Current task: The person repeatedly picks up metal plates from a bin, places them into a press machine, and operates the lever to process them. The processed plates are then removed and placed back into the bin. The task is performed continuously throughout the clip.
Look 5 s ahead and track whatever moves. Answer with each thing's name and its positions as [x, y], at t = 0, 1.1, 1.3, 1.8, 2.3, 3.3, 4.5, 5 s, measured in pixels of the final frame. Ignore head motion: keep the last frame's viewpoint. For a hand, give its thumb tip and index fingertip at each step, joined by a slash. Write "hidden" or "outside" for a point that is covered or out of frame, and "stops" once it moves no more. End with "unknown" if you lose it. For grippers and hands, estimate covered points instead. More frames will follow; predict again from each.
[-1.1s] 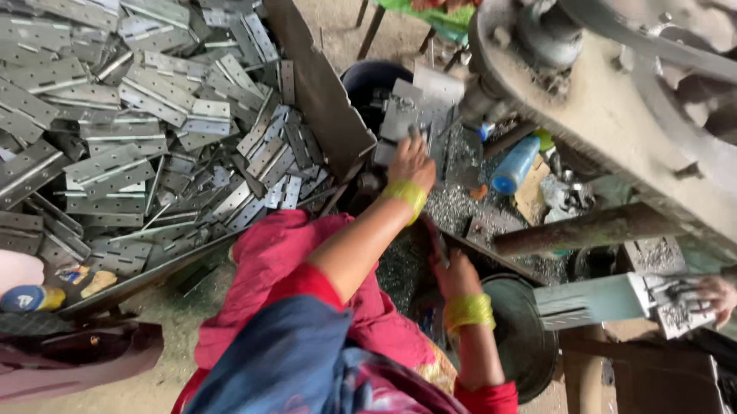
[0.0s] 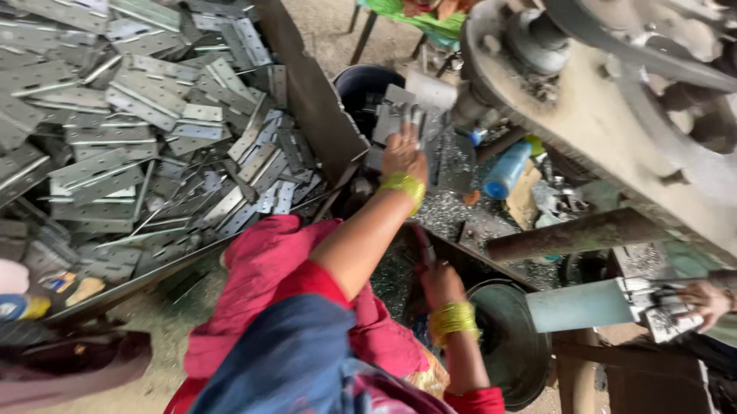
perforated steel hinge plate: hidden hidden [237, 172] [424, 123] [425, 120] [431, 104] hidden hidden
perforated steel hinge plate: hidden hidden hidden hidden hidden hidden [425, 173] [420, 157]
left hand: [410, 159]/[411, 144] [272, 167]/[266, 158] [256, 186]/[258, 178] [409, 167]/[414, 149] [418, 175]/[409, 177] [422, 171]/[413, 169] [406, 191]/[414, 179] [415, 184]/[411, 170]
right hand: [419, 268]/[431, 276] [417, 274]/[429, 277] [413, 274]/[426, 275] [412, 269]/[424, 269] [422, 256]/[439, 257] [418, 267]/[428, 271] [448, 243]/[462, 236] [425, 247]/[448, 243]

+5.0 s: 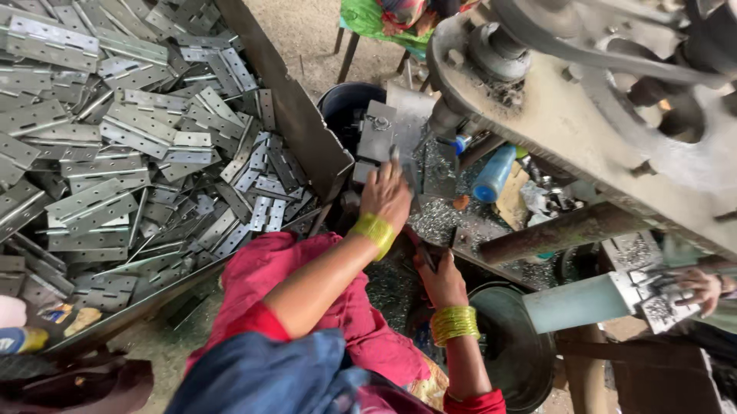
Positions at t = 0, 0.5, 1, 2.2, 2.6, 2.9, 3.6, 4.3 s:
bent metal lever handle: [415, 239] [423, 239] [421, 239] [420, 237] [420, 238] [410, 249] [412, 240] [415, 224]
perforated steel hinge plate: [407, 168] [407, 177] [405, 169] [401, 148] [401, 136] [399, 141] hidden hidden
left hand: [404, 194]/[399, 181] [411, 205]/[401, 193] [412, 205]/[400, 196] [408, 181]/[400, 184] [408, 166]/[402, 158] [403, 171]/[400, 167] [388, 179]/[391, 162] [272, 204]/[254, 198]
right hand: [418, 255]/[441, 250] [415, 250]/[437, 240] [414, 252]/[438, 238] [424, 273]/[432, 271] [421, 272]/[431, 272] [413, 280]/[427, 279] [421, 271]/[436, 270] [449, 230]/[460, 225]

